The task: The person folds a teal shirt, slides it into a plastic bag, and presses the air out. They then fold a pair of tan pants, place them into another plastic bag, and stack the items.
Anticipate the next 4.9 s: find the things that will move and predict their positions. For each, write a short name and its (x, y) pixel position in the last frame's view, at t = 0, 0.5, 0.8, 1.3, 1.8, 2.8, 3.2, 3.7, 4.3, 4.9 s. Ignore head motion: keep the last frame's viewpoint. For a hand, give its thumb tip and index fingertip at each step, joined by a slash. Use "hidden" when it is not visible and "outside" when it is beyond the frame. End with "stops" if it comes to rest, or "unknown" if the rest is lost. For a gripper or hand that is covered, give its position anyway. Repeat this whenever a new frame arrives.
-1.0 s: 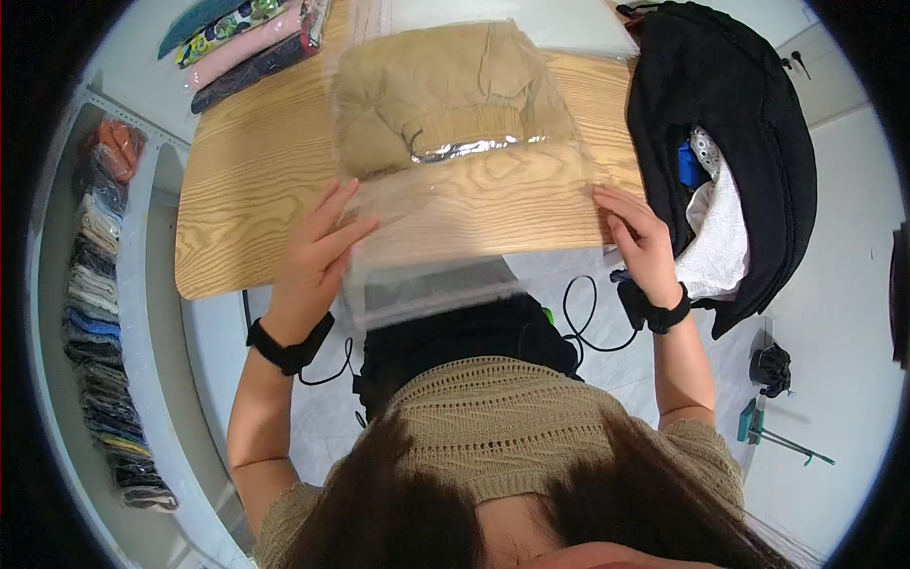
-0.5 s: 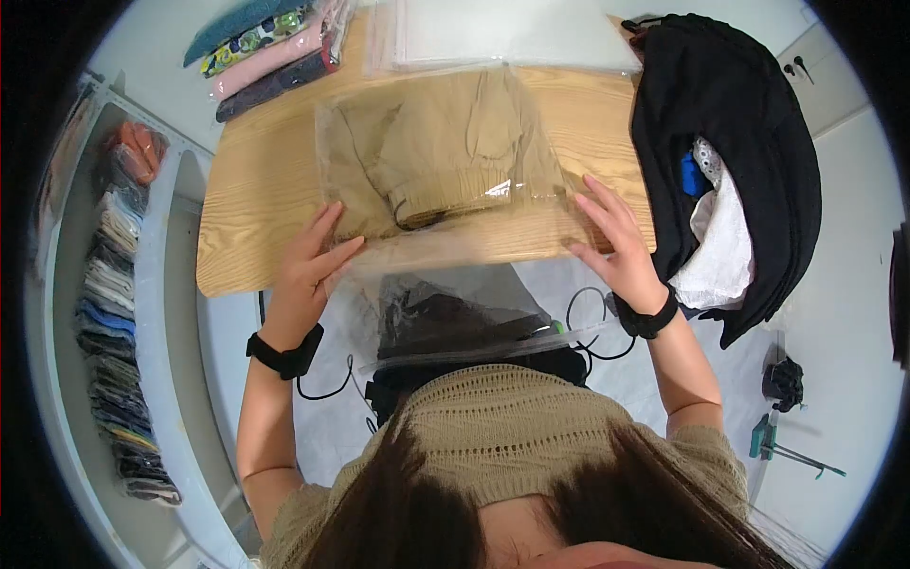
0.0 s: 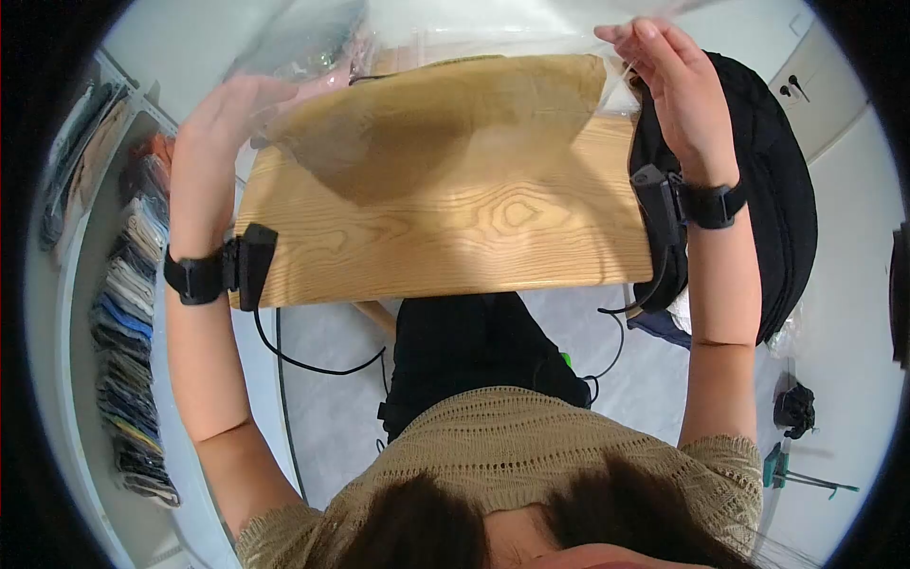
tan pants in clear plastic bag: (434, 121) (454, 82) (468, 199) (470, 212) (463, 215) (453, 192) (456, 195) (457, 192) (452, 194) (460, 189)
left hand: (254, 90)/(279, 87) (278, 57)/(308, 58) (367, 265)/(381, 263) (371, 264)/(385, 269) (370, 256)/(373, 259) (449, 244)/(442, 197) (448, 249)/(438, 202) (449, 247)/(438, 204) (454, 238)/(459, 173) (455, 236)/(459, 180)
right hand: (641, 34)/(612, 33) (658, 28)/(633, 28) (616, 221)/(602, 232) (606, 235)/(595, 249) (582, 234)/(593, 211) (491, 237)/(484, 198) (492, 242)/(487, 203) (493, 237)/(487, 202) (502, 215)/(488, 186) (511, 211)/(488, 186)

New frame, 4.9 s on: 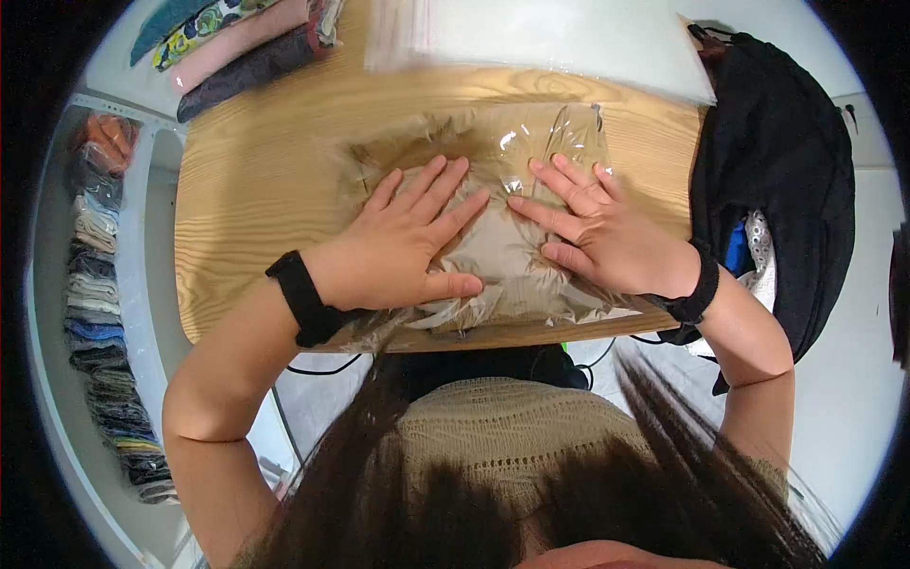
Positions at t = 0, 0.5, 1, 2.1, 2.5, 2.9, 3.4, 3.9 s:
tan pants in clear plastic bag: (481, 213) (487, 243) (480, 236) (392, 223) (378, 211) (393, 227) (380, 237) (199, 174)
left hand: (470, 287)/(478, 190) (434, 289)/(456, 198) (373, 352)/(399, 302) (246, 341)/(233, 269) (226, 239)/(236, 219) (269, 263)/(273, 269) (275, 273)/(273, 264) (103, 252)/(90, 196)
right hand: (549, 251)/(520, 205) (620, 270)/(594, 209) (608, 339)/(596, 282) (555, 230)/(583, 237) (560, 139)/(552, 169) (536, 204)/(521, 216) (546, 234)/(537, 229) (432, 98)/(408, 46)

